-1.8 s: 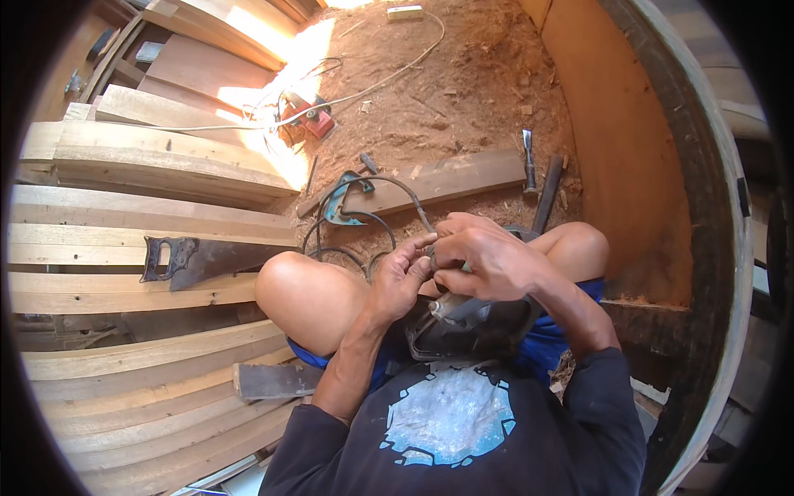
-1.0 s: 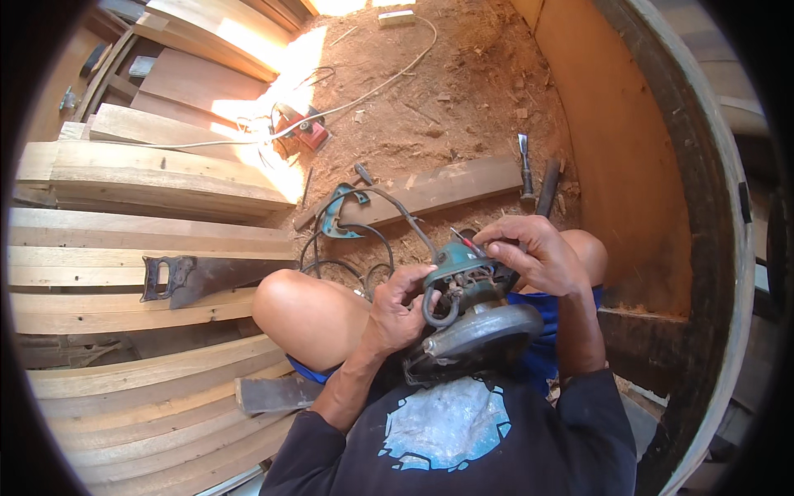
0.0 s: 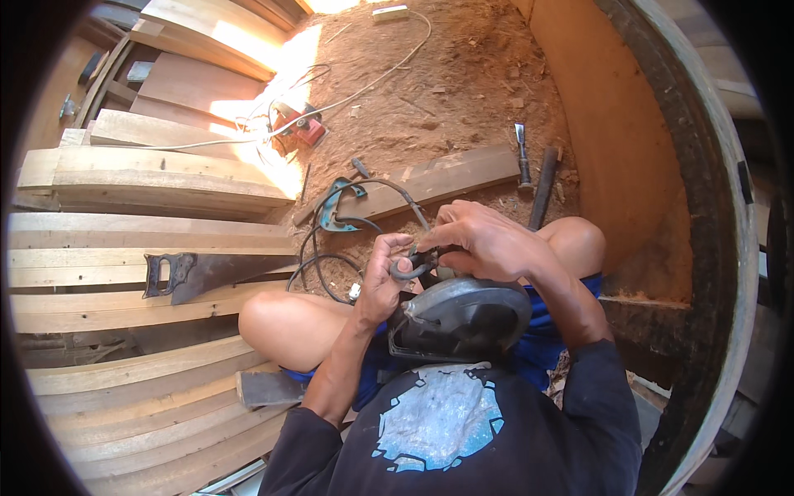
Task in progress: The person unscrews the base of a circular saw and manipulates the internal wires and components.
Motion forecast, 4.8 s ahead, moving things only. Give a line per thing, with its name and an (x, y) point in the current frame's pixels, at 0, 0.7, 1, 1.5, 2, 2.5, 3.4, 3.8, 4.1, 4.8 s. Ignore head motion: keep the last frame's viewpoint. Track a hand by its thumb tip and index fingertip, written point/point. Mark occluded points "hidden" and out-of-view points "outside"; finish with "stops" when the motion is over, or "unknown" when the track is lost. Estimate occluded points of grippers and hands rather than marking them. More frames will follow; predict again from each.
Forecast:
teal circular saw with grey blade guard: (457, 308) (450, 297) (452, 294) (450, 298) (447, 299) (441, 298) (441, 299) (440, 300) (441, 299) (441, 293)
left hand: (406, 258)/(408, 237) (404, 248)/(403, 230) (422, 260)/(413, 230) (417, 266)/(400, 227) (415, 266)/(418, 252) (392, 279)/(419, 253) (388, 279)/(408, 258) (391, 274)/(408, 263) (385, 282)/(414, 253) (386, 275)/(417, 249)
right hand: (452, 263)/(427, 250) (430, 260)/(408, 251) (430, 260)/(411, 251) (440, 236)/(448, 238) (437, 231)/(451, 238) (433, 232)/(444, 240) (430, 233)/(446, 240) (429, 234)/(446, 244) (433, 232)/(447, 241) (440, 227)/(450, 236)

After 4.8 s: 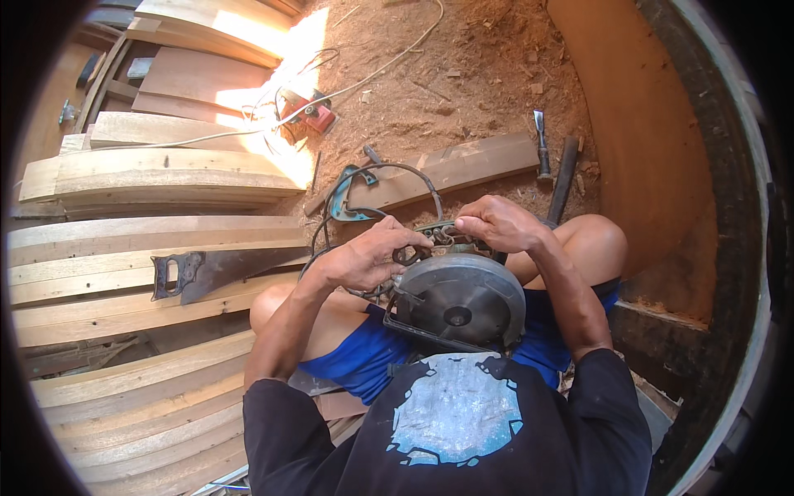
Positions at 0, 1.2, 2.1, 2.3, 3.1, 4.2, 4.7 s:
left hand: (398, 273)/(430, 247) (408, 242)/(410, 231) (404, 226)/(412, 208) (407, 240)/(425, 224) (418, 248)/(421, 234) (422, 246)/(426, 237) (426, 247)/(429, 237)
right hand: (455, 224)/(466, 232) (464, 219)/(479, 229) (459, 217)/(479, 227) (459, 217)/(478, 227) (452, 221)/(467, 232) (470, 233)/(436, 224) (478, 244)/(469, 238)

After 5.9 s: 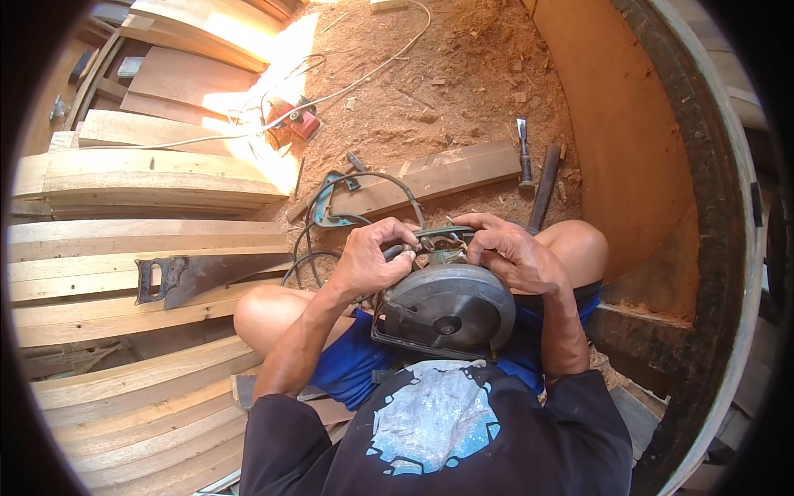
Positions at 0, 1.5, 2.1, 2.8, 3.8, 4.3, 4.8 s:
teal circular saw with grey blade guard: (445, 300) (444, 300) (447, 301) (452, 303) (461, 311) (462, 315) (467, 329)
left hand: (408, 256)/(410, 244) (406, 257)/(410, 244) (407, 258)/(416, 247) (390, 205)/(408, 210) (412, 251)/(431, 230) (425, 268)/(440, 240) (446, 309)/(457, 260)
right hand: (482, 262)/(475, 262) (480, 258)/(469, 259) (465, 229)/(456, 224) (441, 252)/(429, 227) (463, 259)/(455, 240) (450, 264)/(445, 251) (465, 309)/(463, 271)

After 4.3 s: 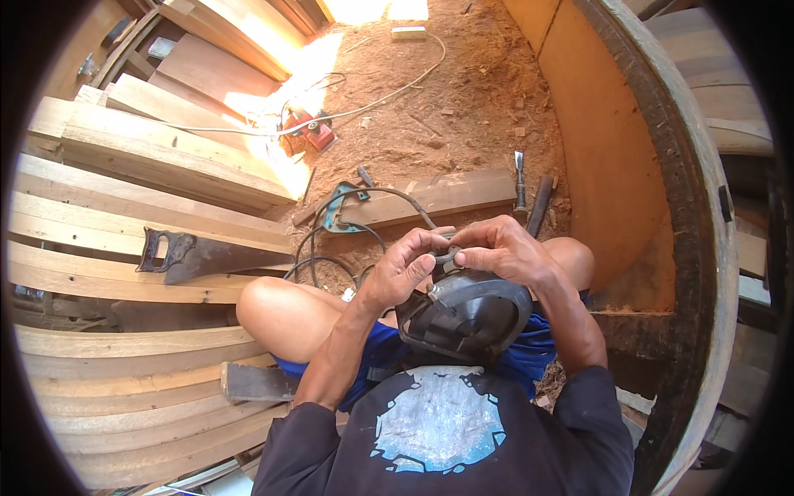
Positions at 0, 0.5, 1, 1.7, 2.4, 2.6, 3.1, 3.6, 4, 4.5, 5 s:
teal circular saw with grey blade guard: (465, 309) (472, 316) (476, 315) (469, 316) (466, 314) (464, 314) (452, 309) (451, 306) (450, 307) (455, 303) (454, 298)
left hand: (435, 261)/(447, 241) (455, 294)/(463, 256) (452, 276)/(448, 281) (428, 261)/(442, 260) (419, 253)/(437, 235) (426, 270)/(449, 245) (419, 273)/(424, 254) (423, 266)/(423, 253) (401, 285)/(420, 263) (408, 280)/(430, 255) (405, 272)/(429, 255)
right hand: (457, 260)/(451, 251) (472, 294)/(469, 264) (477, 282)/(470, 266) (465, 281)/(463, 259) (470, 261)/(463, 240) (463, 252)/(453, 231) (447, 245)/(436, 239) (444, 243)/(435, 238) (444, 246)/(432, 241) (455, 241)/(443, 236) (453, 237)/(441, 232)

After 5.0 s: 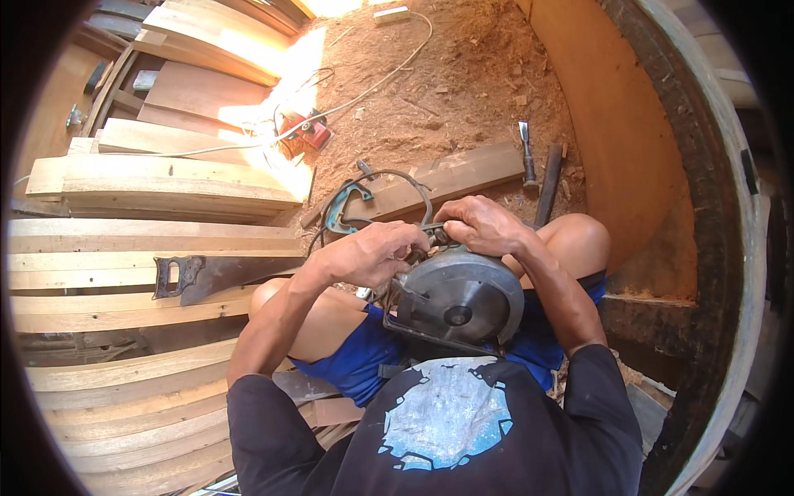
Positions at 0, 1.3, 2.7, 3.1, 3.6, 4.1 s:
teal circular saw with grey blade guard: (457, 291) (466, 306) (412, 228) (455, 222) (516, 297) (515, 266)
left hand: (404, 269)/(425, 249) (436, 272)/(439, 262) (375, 220)/(376, 209) (411, 194)/(413, 193) (472, 241)/(472, 228) (470, 216)/(468, 213)
right hand: (450, 227)/(439, 221) (527, 296)/(517, 279) (457, 157)/(460, 167) (503, 169)/(502, 168) (603, 259)/(586, 247) (605, 255)/(584, 232)

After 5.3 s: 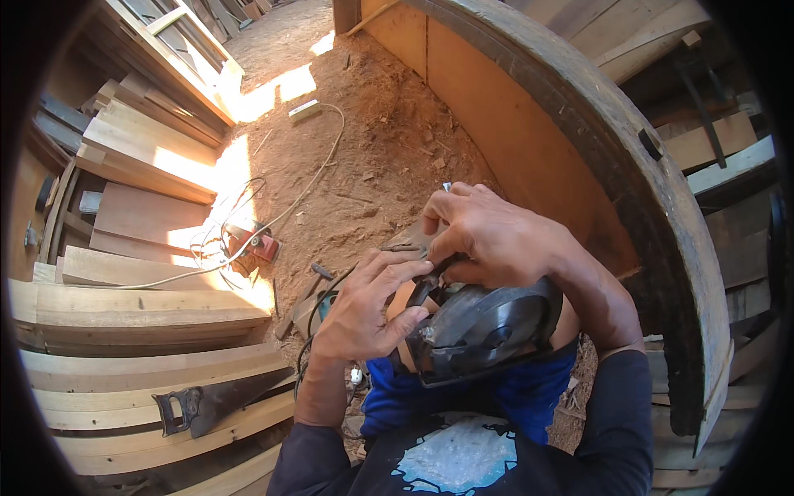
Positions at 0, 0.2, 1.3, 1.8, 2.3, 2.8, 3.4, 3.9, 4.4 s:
left hand: (417, 309)/(423, 267) (414, 313)/(427, 269) (412, 299)/(427, 258) (416, 278)/(417, 254) (412, 272)/(411, 263) (416, 277)/(414, 262) (423, 286)/(420, 269) (413, 278)/(407, 263) (415, 280)/(416, 265)
right hand: (458, 276)/(438, 265) (450, 288)/(430, 274) (442, 271)/(424, 262) (440, 265)/(431, 255) (448, 274)/(449, 251) (443, 279)/(449, 263) (445, 283)/(434, 262) (445, 281)/(443, 263) (447, 281)/(433, 262)

